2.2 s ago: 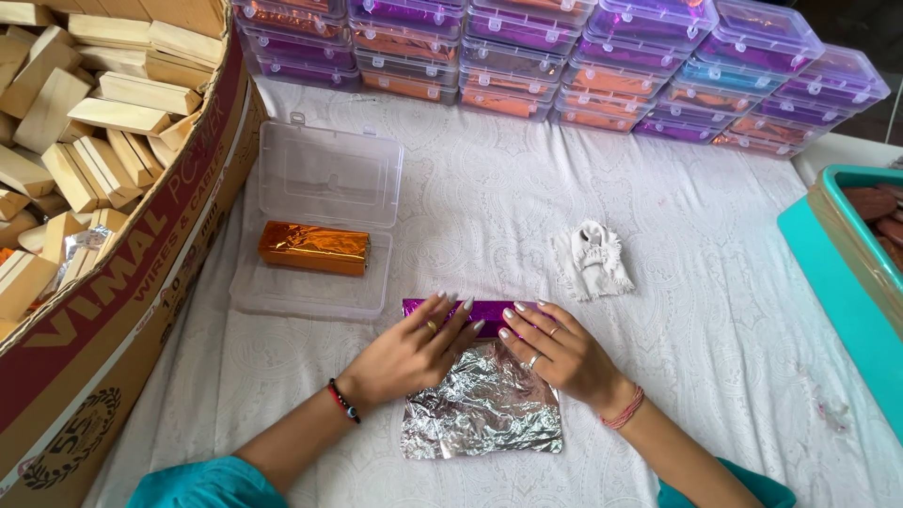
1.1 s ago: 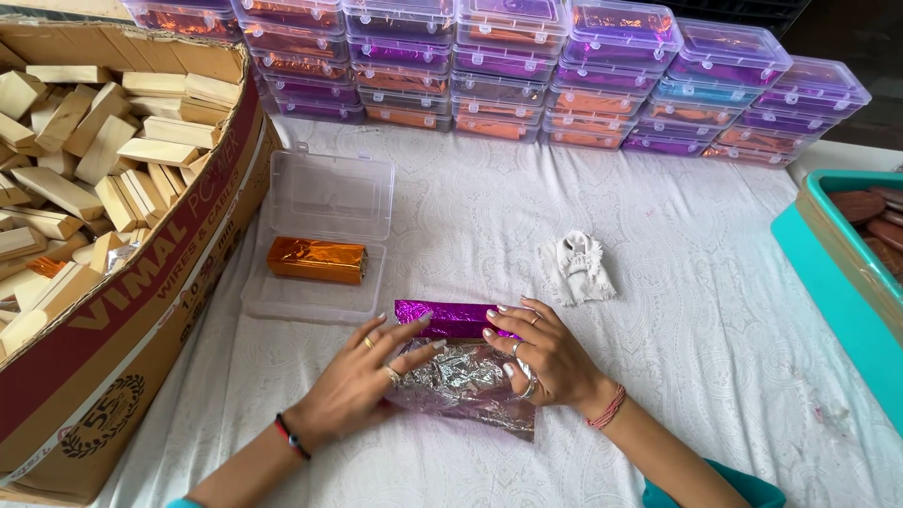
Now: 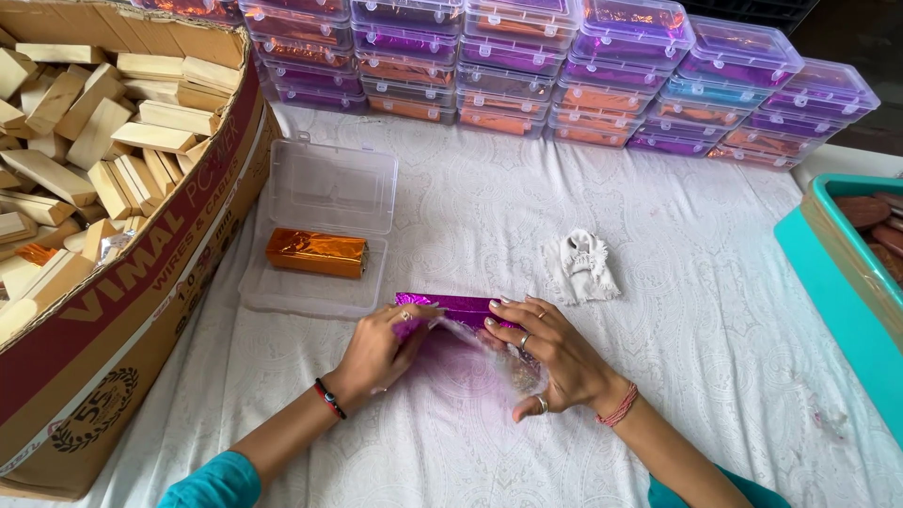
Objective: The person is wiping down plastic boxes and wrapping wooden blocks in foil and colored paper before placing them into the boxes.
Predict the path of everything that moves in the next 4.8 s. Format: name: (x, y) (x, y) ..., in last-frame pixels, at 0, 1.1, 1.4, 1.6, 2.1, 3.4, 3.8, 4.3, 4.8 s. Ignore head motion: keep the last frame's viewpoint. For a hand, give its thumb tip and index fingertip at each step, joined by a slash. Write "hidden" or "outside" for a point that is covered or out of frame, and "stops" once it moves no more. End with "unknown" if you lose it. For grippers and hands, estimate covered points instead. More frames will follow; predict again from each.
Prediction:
purple foil-wrapped block: (466, 316) (475, 312) (485, 302) (489, 300) (497, 301) (498, 311) (492, 328) stops
left hand: (425, 332)/(437, 315) (429, 334)/(441, 312) (441, 322)/(439, 312) (439, 306)/(434, 306) (467, 325)/(459, 313) (460, 320)/(462, 325) (468, 341)/(476, 311) (461, 331)/(474, 317) (461, 315)/(473, 304)
right hand: (514, 424)/(490, 328) (495, 321)/(497, 317) (512, 314)/(508, 314) (515, 316)/(510, 315) (520, 322)/(515, 325) (523, 331)/(522, 330) (523, 337)/(521, 335) (524, 321)/(528, 298) (534, 324)/(522, 315)

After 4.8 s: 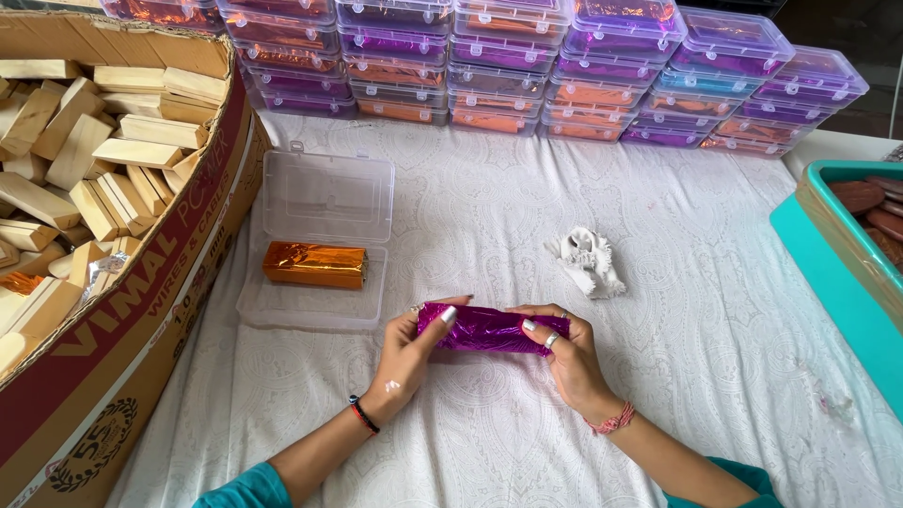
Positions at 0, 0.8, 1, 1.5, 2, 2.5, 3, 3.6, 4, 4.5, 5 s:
purple foil-wrapped block: (491, 329) (491, 336) (489, 330) (483, 326) (486, 332) (495, 349) (494, 352) (495, 346) (492, 341) (495, 320) (447, 309)
left hand: (454, 322)/(466, 310) (471, 337)/(476, 317) (467, 335)/(475, 317) (461, 330)/(468, 314) (468, 338)/(474, 319) (478, 354)/(484, 331) (470, 353)/(483, 337) (439, 313)/(443, 308) (447, 335)/(429, 339) (269, 240)/(256, 226) (276, 274)/(266, 271)
right hand: (529, 328)/(516, 319) (523, 337)/(513, 330) (523, 332)/(517, 318) (561, 304)/(557, 277) (569, 304)/(556, 288) (517, 357)/(506, 338) (516, 373)/(503, 335) (532, 364)/(512, 341) (519, 364)/(508, 333) (523, 345)/(515, 317) (478, 331)/(470, 299)

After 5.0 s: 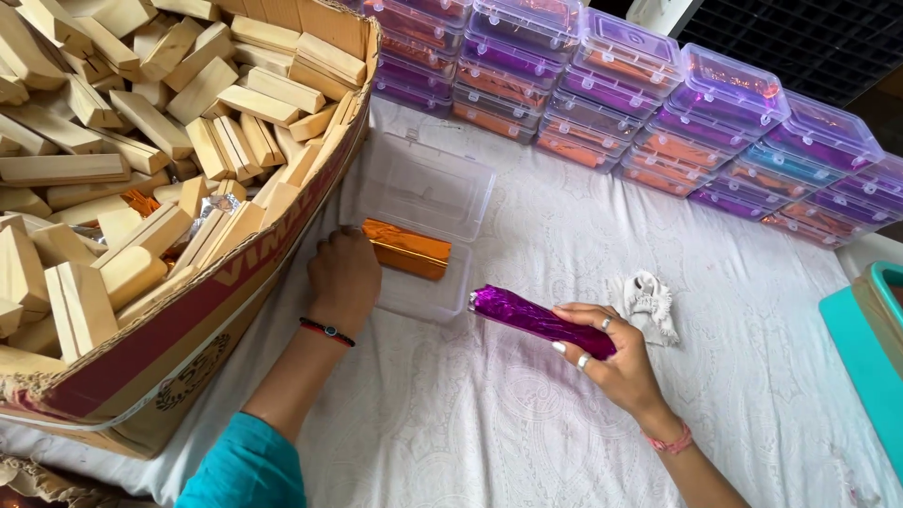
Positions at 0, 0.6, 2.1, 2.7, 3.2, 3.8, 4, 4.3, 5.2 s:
purple foil-wrapped block: (542, 322) (431, 290) (436, 289) (439, 289) (439, 289) (438, 299) (441, 304) stops
clear plastic box with hinged lid: (412, 240) (412, 240) (412, 240) (412, 240) (439, 270) (440, 282) (443, 285) stops
left hand: (361, 248)/(350, 242) (386, 247)/(370, 238) (406, 283)/(395, 279) (405, 279)/(387, 282) (396, 205)/(393, 196) (411, 230)/(403, 218) (413, 230)/(414, 218) (413, 239)/(418, 224) (405, 241)/(416, 227)
right hand: (558, 349)/(556, 316) (462, 309)/(450, 279) (502, 313)/(495, 293) (513, 269)/(503, 241) (540, 239)/(505, 252) (461, 335)/(488, 308) (464, 337)/(492, 308) (464, 338)/(490, 311) (471, 335)/(495, 303)

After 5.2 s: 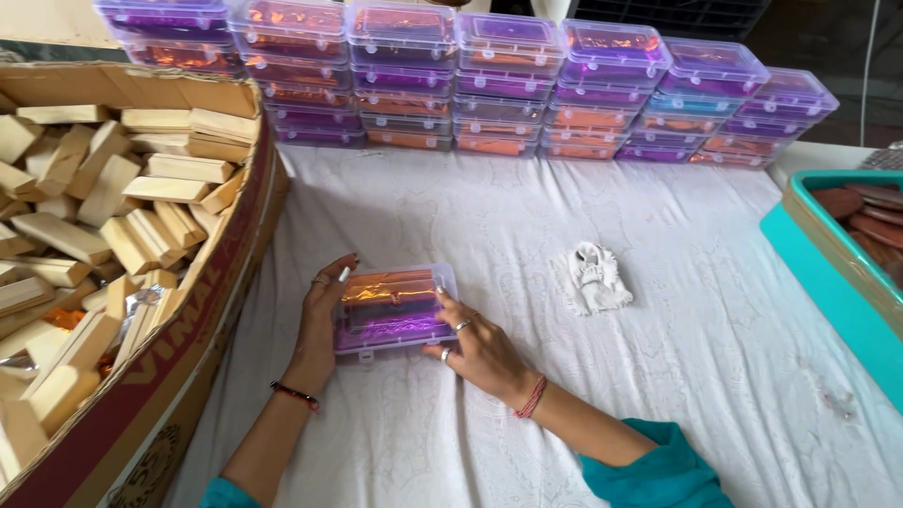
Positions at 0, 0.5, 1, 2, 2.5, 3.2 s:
purple foil-wrapped block: (391, 330) (439, 310) (453, 303) hidden hidden hidden
clear plastic box with hinged lid: (394, 310) (427, 296) (441, 292) (847, 105) (826, 107) (829, 93)
left hand: (342, 278)/(352, 262) (379, 302)/(374, 263) (413, 331)/(373, 270) (386, 360)/(363, 312) (361, 356)/(352, 323) (390, 359)/(368, 313)
right hand: (427, 352)/(440, 315) (459, 326)/(450, 287) (460, 329)/(450, 289) (857, 150)/(870, 128) (836, 116)/(855, 107) (801, 136)/(847, 90)

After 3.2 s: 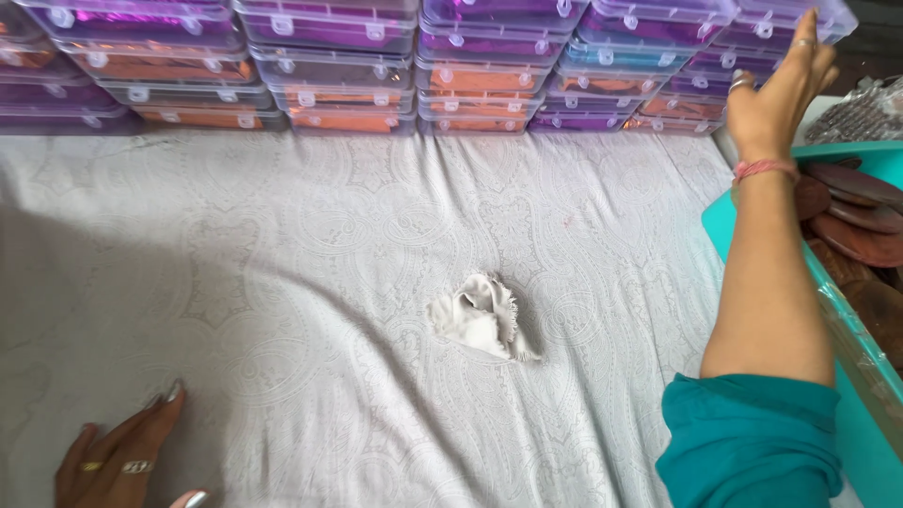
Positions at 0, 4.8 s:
left hand: (202, 466)/(164, 404) outside

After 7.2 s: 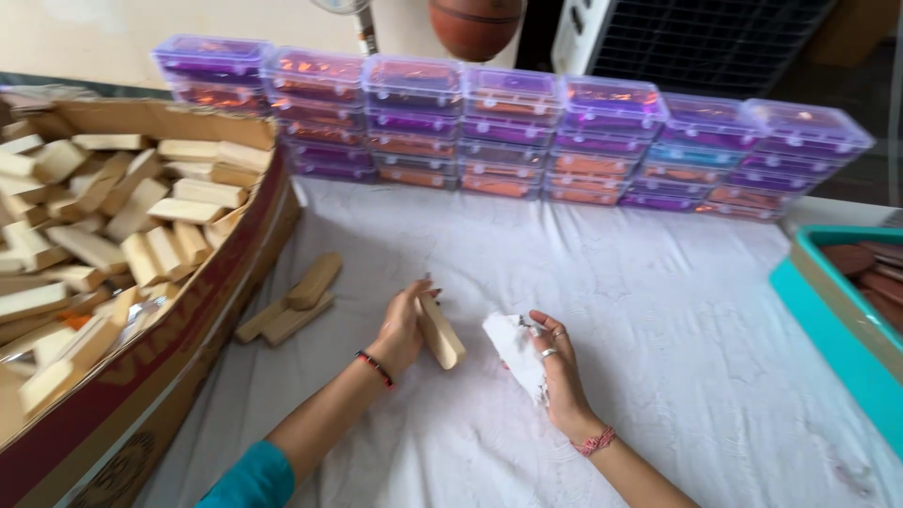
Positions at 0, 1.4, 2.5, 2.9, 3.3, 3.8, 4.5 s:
white cloth rag: (519, 353) (482, 299) (481, 305) (484, 309) (463, 311) (465, 308) (450, 314)
pale wooden block: (439, 330) (456, 319) (461, 324) (464, 324) (479, 315) (479, 320) (480, 310)
left hand: (432, 281)/(435, 286) (453, 337)/(444, 295) (456, 342)/(451, 297) (459, 347)/(457, 311) (455, 333)/(458, 323) (454, 346)/(457, 321) (451, 343)/(450, 313)
right hand: (537, 334)/(528, 316) (503, 321)/(488, 300) (492, 328)/(472, 319) (503, 330)/(479, 317) (481, 334)/(463, 313) (490, 337)/(464, 323) (480, 348)/(454, 334)

